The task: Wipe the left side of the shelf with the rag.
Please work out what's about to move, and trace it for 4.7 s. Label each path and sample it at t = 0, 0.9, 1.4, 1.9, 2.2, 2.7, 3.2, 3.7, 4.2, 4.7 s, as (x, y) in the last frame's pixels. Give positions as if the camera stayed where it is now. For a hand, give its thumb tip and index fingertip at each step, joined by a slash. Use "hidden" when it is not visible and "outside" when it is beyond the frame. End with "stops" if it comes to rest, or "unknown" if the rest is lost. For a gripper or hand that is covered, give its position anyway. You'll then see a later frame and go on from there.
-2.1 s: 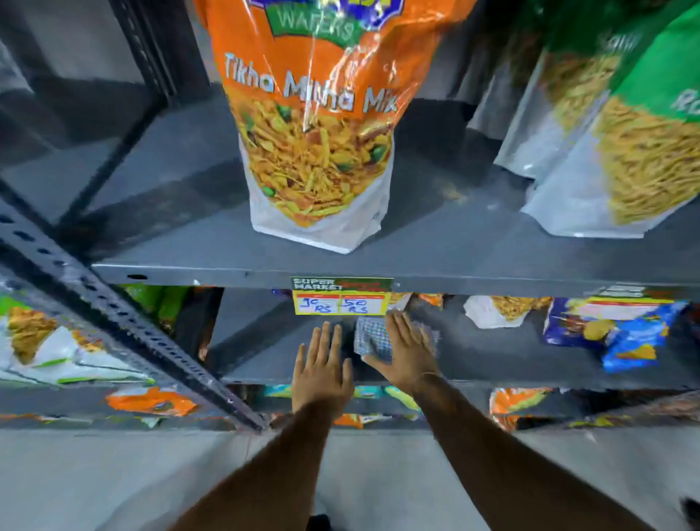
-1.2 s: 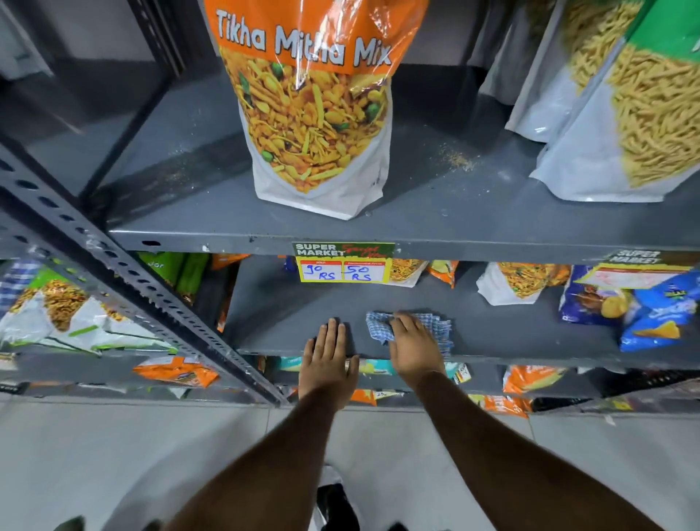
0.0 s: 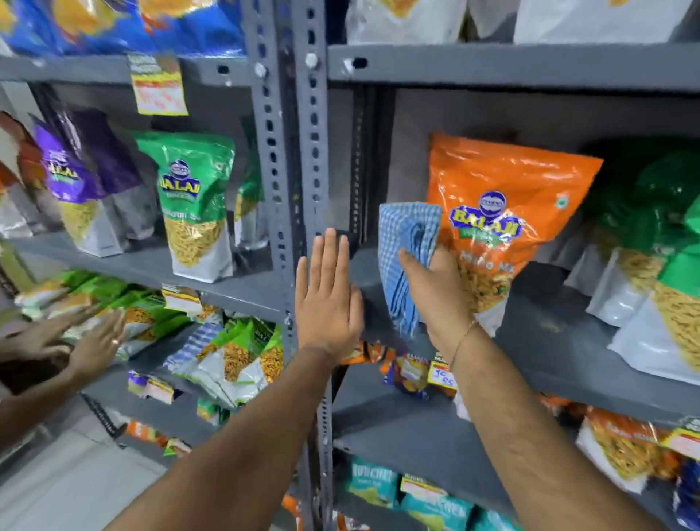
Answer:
blue checkered rag: (406, 257) (404, 244) (392, 260) (405, 243) (392, 250) (395, 246) (384, 259) (380, 257) (380, 265) (382, 283)
right hand: (394, 246)/(391, 242) (363, 240)/(369, 251) (351, 259)/(355, 260) (365, 242)/(372, 247) (345, 250)/(351, 254) (341, 238)/(357, 234) (341, 269)/(345, 250) (333, 270)/(347, 248) (331, 274)/(338, 258) (332, 296)/(330, 277)

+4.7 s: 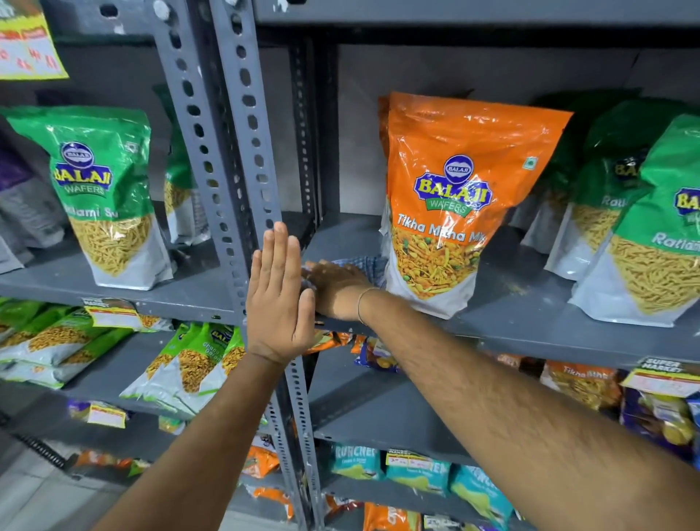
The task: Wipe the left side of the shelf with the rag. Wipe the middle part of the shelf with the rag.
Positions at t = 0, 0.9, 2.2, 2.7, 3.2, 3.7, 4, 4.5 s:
blue checkered rag: (352, 270) (364, 292) (483, 312) (552, 238) (526, 244) (515, 254) stops
left hand: (304, 281)/(285, 233) (299, 282)/(278, 234) (396, 318)/(381, 270) (397, 307)/(383, 258) stops
right hand: (299, 291)/(293, 269) (323, 313)/(310, 286) (492, 335)/(479, 302) (553, 239)/(540, 220) (473, 243)/(466, 244) (468, 259)/(465, 246) (465, 257)/(461, 247) (467, 246)/(466, 251)

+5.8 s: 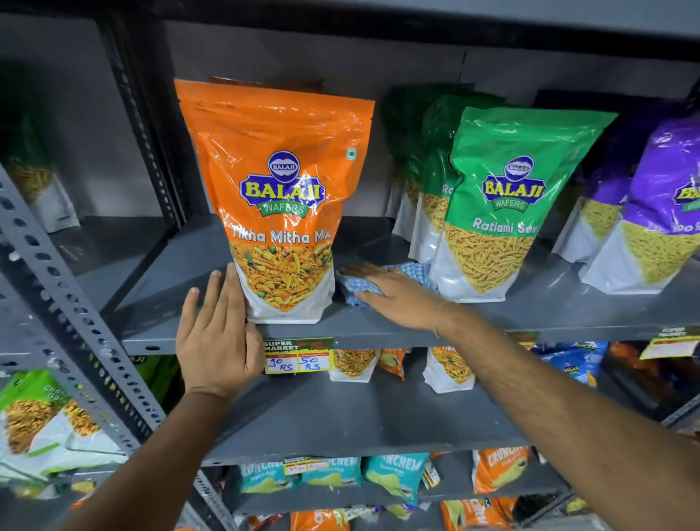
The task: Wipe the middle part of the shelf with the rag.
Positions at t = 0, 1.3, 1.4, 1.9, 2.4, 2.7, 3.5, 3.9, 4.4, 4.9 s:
blue checkered rag: (385, 279) (395, 317) (397, 341) (456, 321) (593, 266) (569, 240) (572, 252) (516, 209) (524, 218) (532, 227)
left hand: (245, 318)/(227, 270) (246, 320)/(226, 271) (246, 319)/(226, 270) (345, 355)/(332, 301) (471, 306)/(458, 258) (464, 309)/(454, 262) stops
right hand: (358, 291)/(346, 268) (374, 340)/(350, 304) (394, 358)/(364, 323) (483, 343)/(455, 294) (603, 286)/(591, 244) (574, 255)/(563, 228) (583, 262)/(564, 242) (519, 223)/(507, 215) (474, 215)/(471, 215) (480, 228)/(472, 230)

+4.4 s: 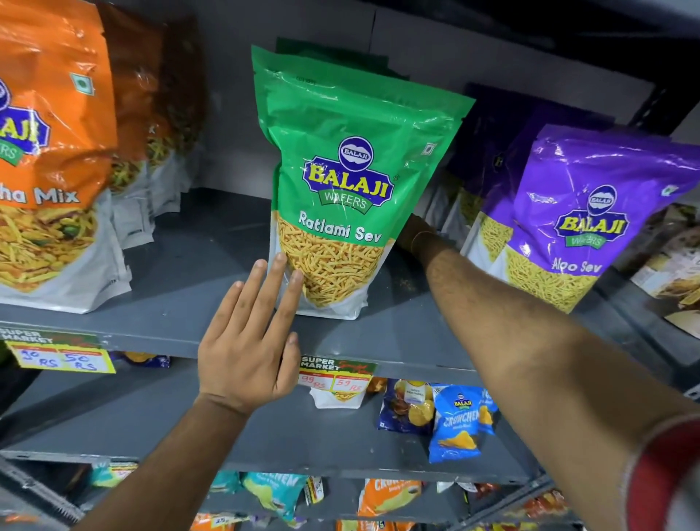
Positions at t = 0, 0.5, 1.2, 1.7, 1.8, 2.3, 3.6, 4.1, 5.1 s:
blue checkered rag: (426, 228) (432, 240) (433, 242) (421, 239) (419, 239) (418, 246) (428, 278) (431, 306) (451, 359)
right hand: (377, 216)/(380, 216) (372, 231)/(370, 233) (363, 239)/(368, 228) (368, 226)/(369, 221) (364, 227)/(364, 219) (377, 229)/(374, 231) (376, 287)/(371, 262) (384, 301)/(380, 276) (411, 360)/(402, 314)

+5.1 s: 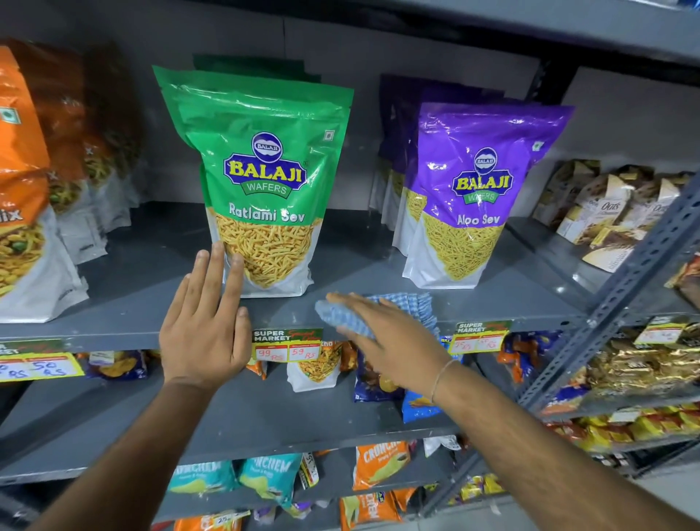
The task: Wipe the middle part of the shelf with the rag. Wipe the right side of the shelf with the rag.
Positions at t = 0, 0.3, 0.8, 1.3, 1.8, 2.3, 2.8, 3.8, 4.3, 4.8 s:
blue checkered rag: (381, 313) (365, 292) (368, 306) (366, 301) (368, 285) (362, 285) (473, 271) (516, 232) (521, 253) (517, 234)
left hand: (236, 304)/(225, 254) (236, 306)/(227, 256) (235, 306)/(229, 256) (235, 307)/(230, 257) (234, 306)/(229, 258) (236, 307)/(229, 256) (394, 310)/(388, 252) (400, 296)/(387, 254) stops
right hand: (347, 319)/(335, 282) (325, 326)/(315, 282) (362, 317)/(335, 285) (345, 329)/(320, 302) (340, 307)/(328, 279) (365, 293)/(360, 280) (480, 268)/(471, 262) (474, 230)/(466, 232) (478, 250)/(468, 241) (466, 228)/(462, 234)

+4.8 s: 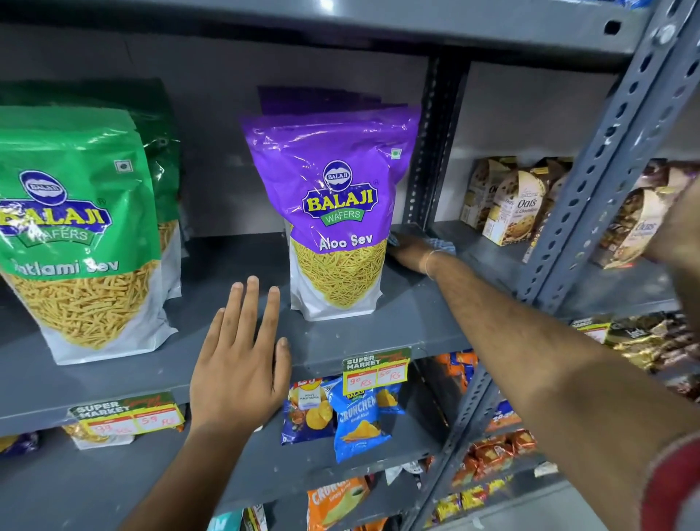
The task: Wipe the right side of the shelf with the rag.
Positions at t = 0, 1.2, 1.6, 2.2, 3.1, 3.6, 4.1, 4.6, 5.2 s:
blue checkered rag: (429, 243) (426, 245) (431, 247) (430, 254) (436, 285) (436, 254) (439, 309) (440, 317) (428, 327)
right hand: (373, 243)/(376, 247) (376, 248)/(375, 245) (386, 248)/(390, 253) (382, 244)/(380, 248) (390, 284)/(386, 264) (380, 246)/(383, 245) (392, 312)/(389, 284) (416, 325)/(405, 291) (408, 330)/(399, 300)

